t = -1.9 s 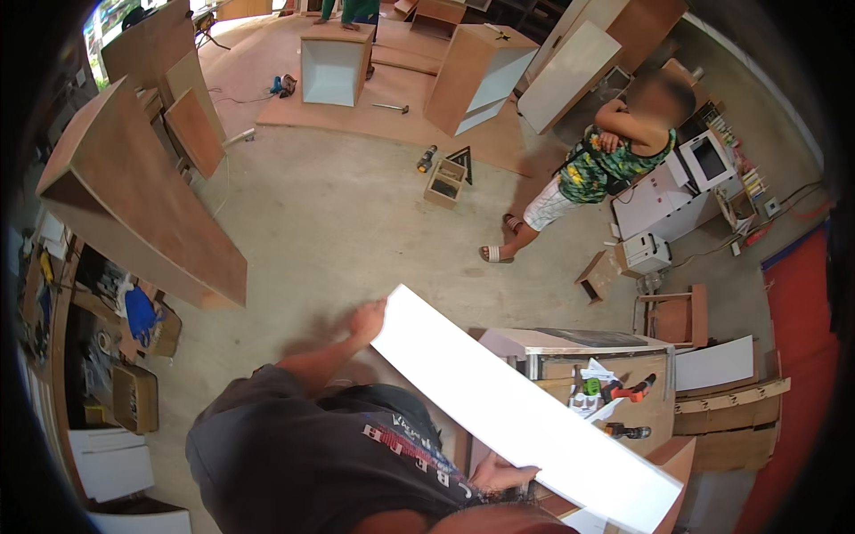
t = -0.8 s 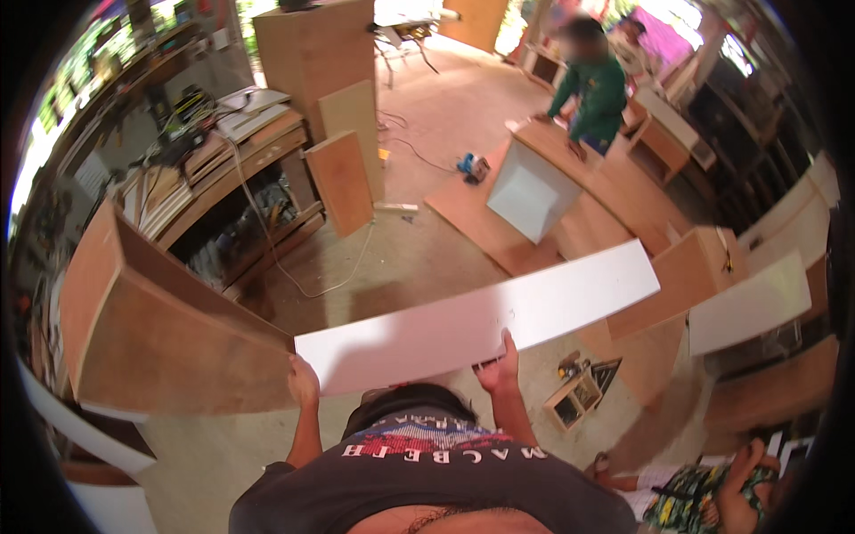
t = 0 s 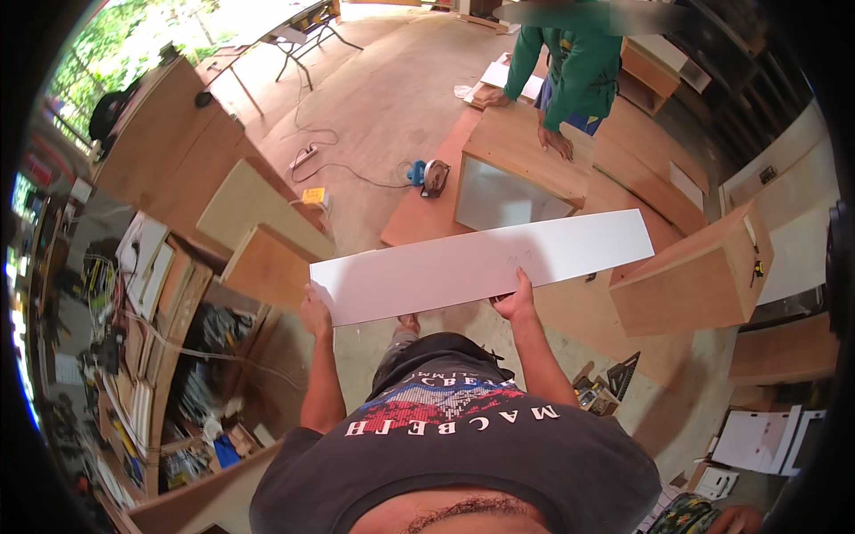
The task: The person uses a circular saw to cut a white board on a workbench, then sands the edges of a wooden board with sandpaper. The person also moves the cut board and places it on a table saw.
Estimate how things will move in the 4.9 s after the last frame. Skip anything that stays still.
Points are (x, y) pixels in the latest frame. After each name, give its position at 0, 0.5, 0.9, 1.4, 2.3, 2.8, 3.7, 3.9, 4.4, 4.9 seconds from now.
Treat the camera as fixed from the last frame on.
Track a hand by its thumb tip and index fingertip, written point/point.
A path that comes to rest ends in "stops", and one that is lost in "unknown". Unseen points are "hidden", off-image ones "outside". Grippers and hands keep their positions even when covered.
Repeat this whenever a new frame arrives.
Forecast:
long white board: (488, 264) (496, 198) (501, 177) (528, 157) (517, 152) stops
blue circular saw: (427, 176) (427, 176) (427, 176) (427, 176) (427, 176) (427, 176) (406, 168) (387, 151) (372, 120) (377, 102)
left hand: (308, 283)/(315, 291) (358, 151)/(359, 168) (389, 132)/(389, 146) (437, 117)/(433, 123) (420, 119)/(419, 125) (383, 206)/(381, 215) (413, 161)/(411, 170) (381, 138)/(385, 155) (358, 102)/(368, 124) (372, 84)/(377, 108)
right hand: (519, 265)/(503, 265) (524, 198)/(510, 196) (526, 172)/(515, 175) (537, 194)/(534, 207) (490, 191)/(491, 204) (477, 247)/(475, 259) (446, 251)/(448, 261) (421, 186)/(426, 187) (385, 140)/(388, 133) (396, 111)/(404, 104)

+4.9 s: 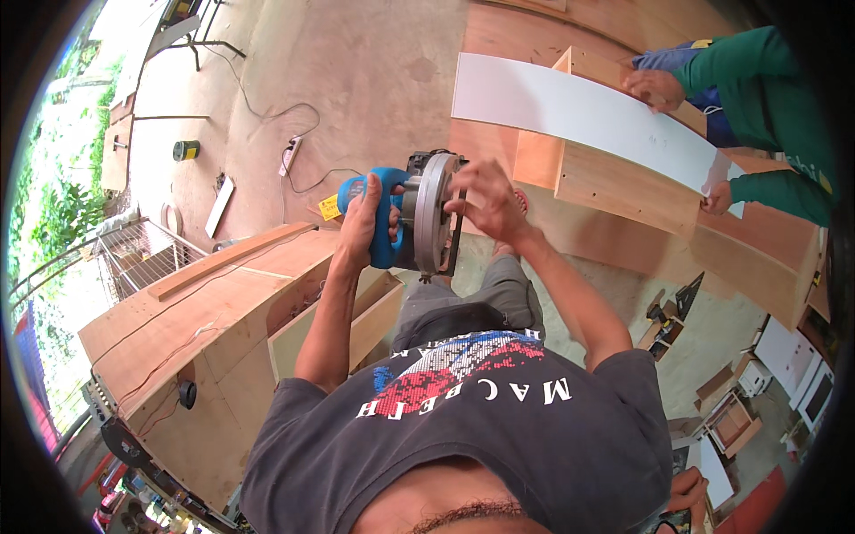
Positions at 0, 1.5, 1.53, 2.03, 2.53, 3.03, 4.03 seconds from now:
blue circular saw: (405, 214) (410, 145) stops
left hand: (369, 172)/(399, 193) (367, 102)/(400, 130) (370, 102)/(401, 130) (382, 110)/(402, 135) stops
right hand: (446, 211)/(451, 187) (461, 108)/(464, 102) (462, 108)/(464, 102) (465, 101)/(467, 100) stops

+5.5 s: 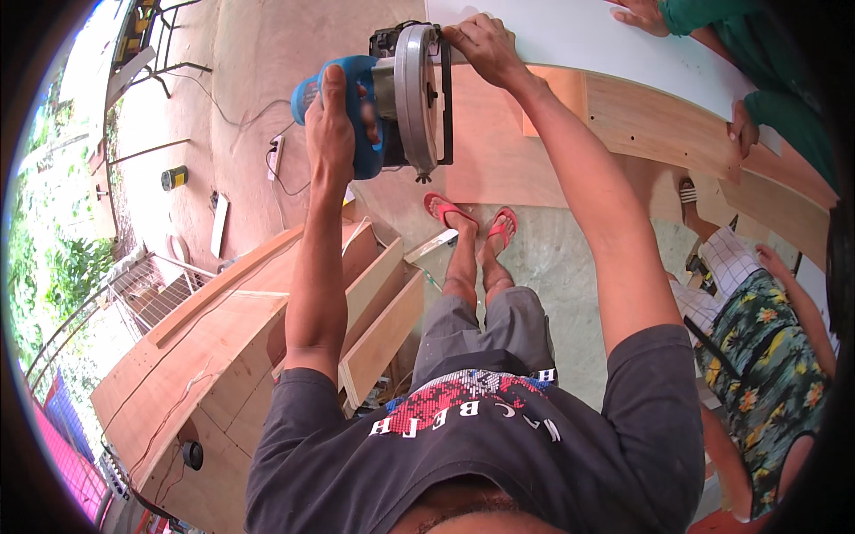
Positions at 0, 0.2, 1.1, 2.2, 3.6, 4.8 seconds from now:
blue circular saw: (382, 104) (382, 102) (381, 99) (382, 94) (383, 81) (382, 72)
left hand: (328, 69)/(364, 95) (330, 68)/(363, 94) (328, 64)/(361, 91) (326, 59)/(359, 87) (329, 43)/(361, 75) (327, 34)/(359, 66)
right hand: (445, 32)/(457, 39) (445, 31)/(456, 39) (443, 30)/(451, 34) (441, 26)/(449, 30) (439, 15)/(447, 25) (438, 7)/(437, 12)

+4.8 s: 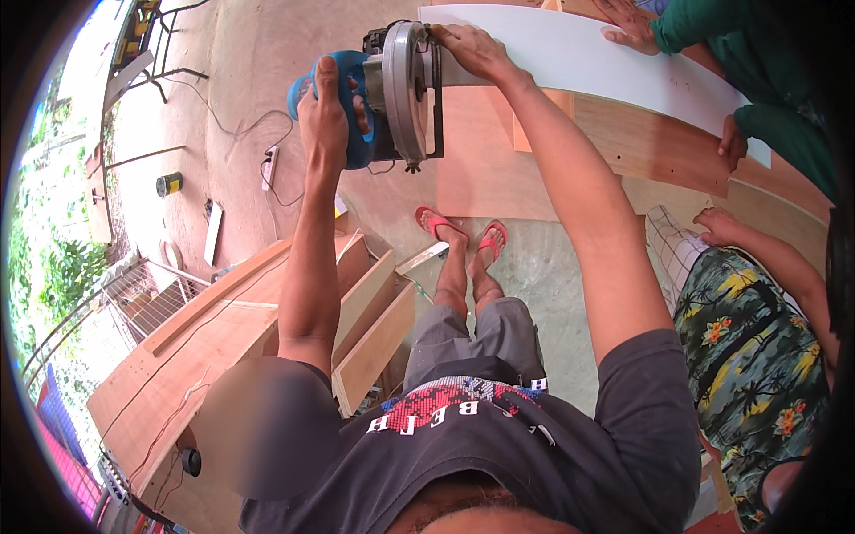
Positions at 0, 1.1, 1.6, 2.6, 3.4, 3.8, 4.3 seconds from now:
blue circular saw: (375, 97) (375, 90) (377, 86) (374, 80) (372, 74) stops
left hand: (323, 60)/(353, 89) (323, 51)/(352, 82) (325, 48)/(354, 78) (322, 39)/(351, 72) (322, 33)/(350, 66) (321, 30)/(349, 63) (321, 26)/(348, 59)
right hand: (431, 28)/(431, 32) (430, 22)/(424, 23) (432, 20)/(429, 18) (429, 20)/(435, 15) (431, 14)/(438, 12) stops

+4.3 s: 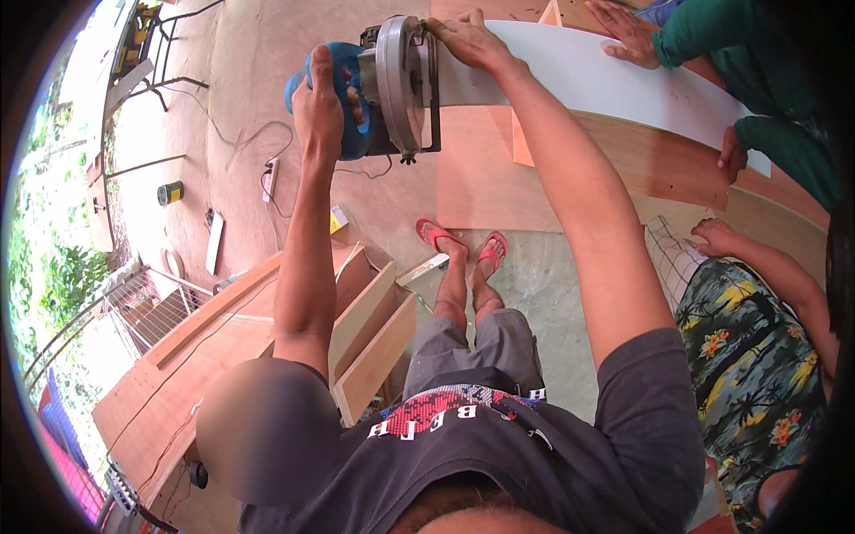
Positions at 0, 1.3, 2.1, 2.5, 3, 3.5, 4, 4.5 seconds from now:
blue circular saw: (370, 89) (378, 81) (379, 75) (375, 74) (372, 71) (374, 67) stops
left hand: (318, 48)/(346, 80) (313, 38)/(344, 70) (315, 32)/(343, 65) (312, 32)/(341, 64) (309, 31)/(338, 63) (312, 27)/(342, 58) (312, 23)/(342, 54) (313, 19)/(342, 50)
right hand: (428, 24)/(433, 23) (422, 14)/(424, 10) (420, 11)/(436, 11) (418, 12)/(428, 12) (417, 7)/(429, 8) (419, 6)/(428, 7) stops

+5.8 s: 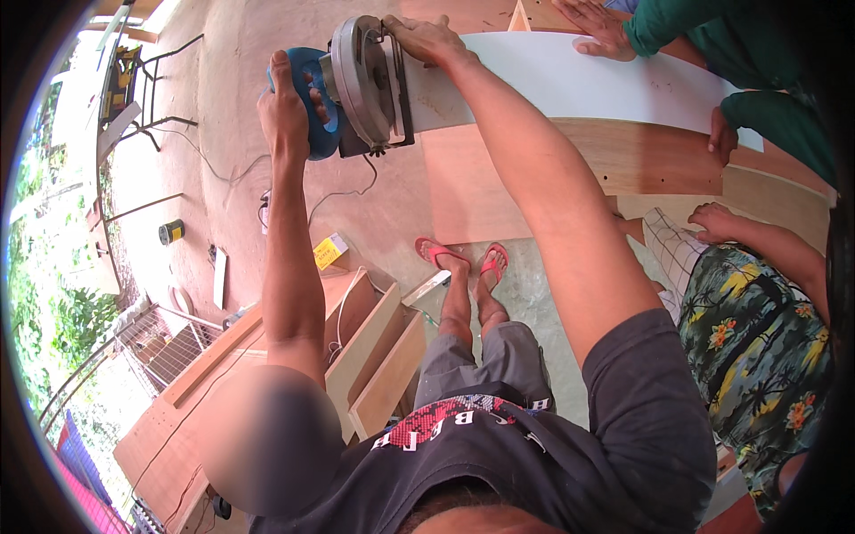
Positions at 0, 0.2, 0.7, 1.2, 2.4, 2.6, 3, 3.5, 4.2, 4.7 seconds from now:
blue circular saw: (342, 91) (343, 88) (342, 87) (342, 82) (315, 161) (321, 188) (350, 234) (375, 240) (366, 229) (370, 235)
left hand: (275, 54)/(312, 82) (276, 51)/(313, 80) (273, 50)/(310, 79) (276, 44)/(310, 74) (256, 151)/(284, 155) (283, 195)/(296, 197) (338, 241)/(338, 242) (376, 245)/(371, 247) (371, 239)/(363, 241) (378, 251)/(380, 256)
right hand: (384, 21)/(396, 19) (385, 18)/(396, 20) (383, 15)/(396, 19) (379, 14)/(395, 17) (417, 40)/(438, 23) (418, 43)/(437, 22) (425, 54)/(441, 20) (428, 38)/(447, 16) (417, 29)/(436, 11) (435, 20)/(449, 14)

